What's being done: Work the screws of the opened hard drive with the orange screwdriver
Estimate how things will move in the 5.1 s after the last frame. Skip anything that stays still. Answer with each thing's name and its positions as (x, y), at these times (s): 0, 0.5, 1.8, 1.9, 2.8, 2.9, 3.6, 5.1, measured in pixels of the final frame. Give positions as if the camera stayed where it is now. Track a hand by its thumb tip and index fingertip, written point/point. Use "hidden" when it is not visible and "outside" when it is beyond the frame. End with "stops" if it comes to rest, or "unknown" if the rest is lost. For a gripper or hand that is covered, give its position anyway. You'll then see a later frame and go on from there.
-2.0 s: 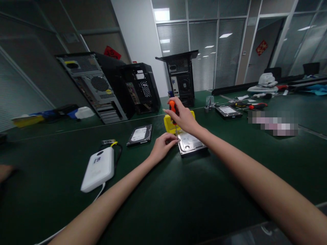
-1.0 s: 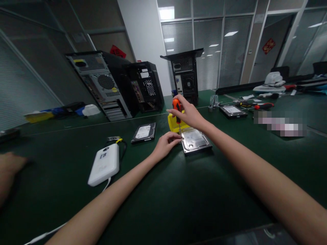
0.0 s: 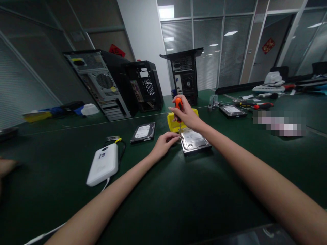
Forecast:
left hand: (179, 138)/(182, 137) (179, 137)/(181, 138) (180, 138)/(182, 137) (180, 137)/(181, 137) (179, 137)/(180, 137) (179, 137)/(180, 137) (179, 137)/(178, 141) (181, 137)/(179, 144)
right hand: (169, 108)/(173, 103) (169, 107)/(172, 103) (169, 105)/(169, 99) (170, 102)/(170, 98) (169, 103)/(173, 100) (168, 105)/(174, 101) (172, 100)/(171, 101) (169, 103)/(171, 103)

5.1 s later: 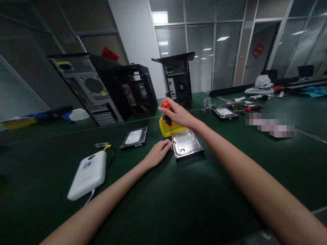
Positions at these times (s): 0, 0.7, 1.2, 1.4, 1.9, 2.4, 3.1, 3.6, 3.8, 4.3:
left hand: (173, 143)/(172, 150) (172, 142)/(173, 145) (173, 143)/(173, 144) (172, 143)/(172, 142) (172, 142)/(173, 142) (172, 143)/(173, 142) (172, 143)/(174, 141) (173, 144)/(174, 142) (174, 146)/(175, 142) (172, 145)/(173, 143)
right hand: (159, 109)/(161, 109) (156, 114)/(161, 110) (158, 113)/(156, 105) (160, 108)/(157, 106) (162, 105)/(157, 102) (160, 107)/(159, 106) (158, 111)/(157, 106) (157, 110)/(155, 110) (157, 112)/(159, 111) (158, 108)/(162, 110)

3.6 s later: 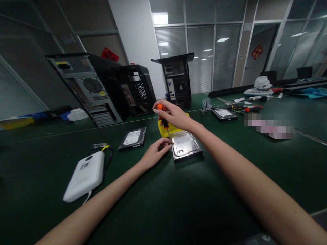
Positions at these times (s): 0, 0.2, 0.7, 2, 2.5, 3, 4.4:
right hand: (155, 111)/(154, 111) (155, 113)/(157, 112) (156, 109)/(160, 112) (159, 108)/(154, 107) (156, 110)/(153, 110) stops

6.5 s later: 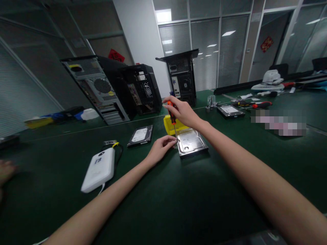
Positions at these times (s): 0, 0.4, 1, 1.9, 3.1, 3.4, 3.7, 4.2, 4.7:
right hand: (165, 106)/(162, 104) (163, 108)/(162, 106) (162, 108)/(156, 106) (160, 110)/(164, 109) (161, 108)/(159, 107) (166, 102)/(158, 103) (164, 103)/(159, 106) (160, 108)/(166, 109) (164, 102)/(161, 109)

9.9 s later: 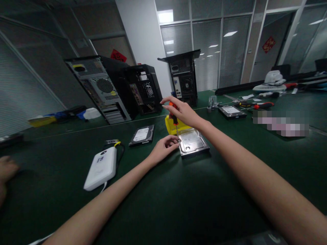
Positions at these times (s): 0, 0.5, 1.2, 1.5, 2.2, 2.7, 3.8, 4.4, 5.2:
right hand: (165, 107)/(162, 106) (168, 101)/(163, 109) (162, 107)/(166, 110) (164, 106)/(164, 108) (164, 106)/(167, 108) (168, 101)/(169, 110) (163, 107)/(165, 111) (166, 103)/(167, 112) (163, 104)/(166, 112)

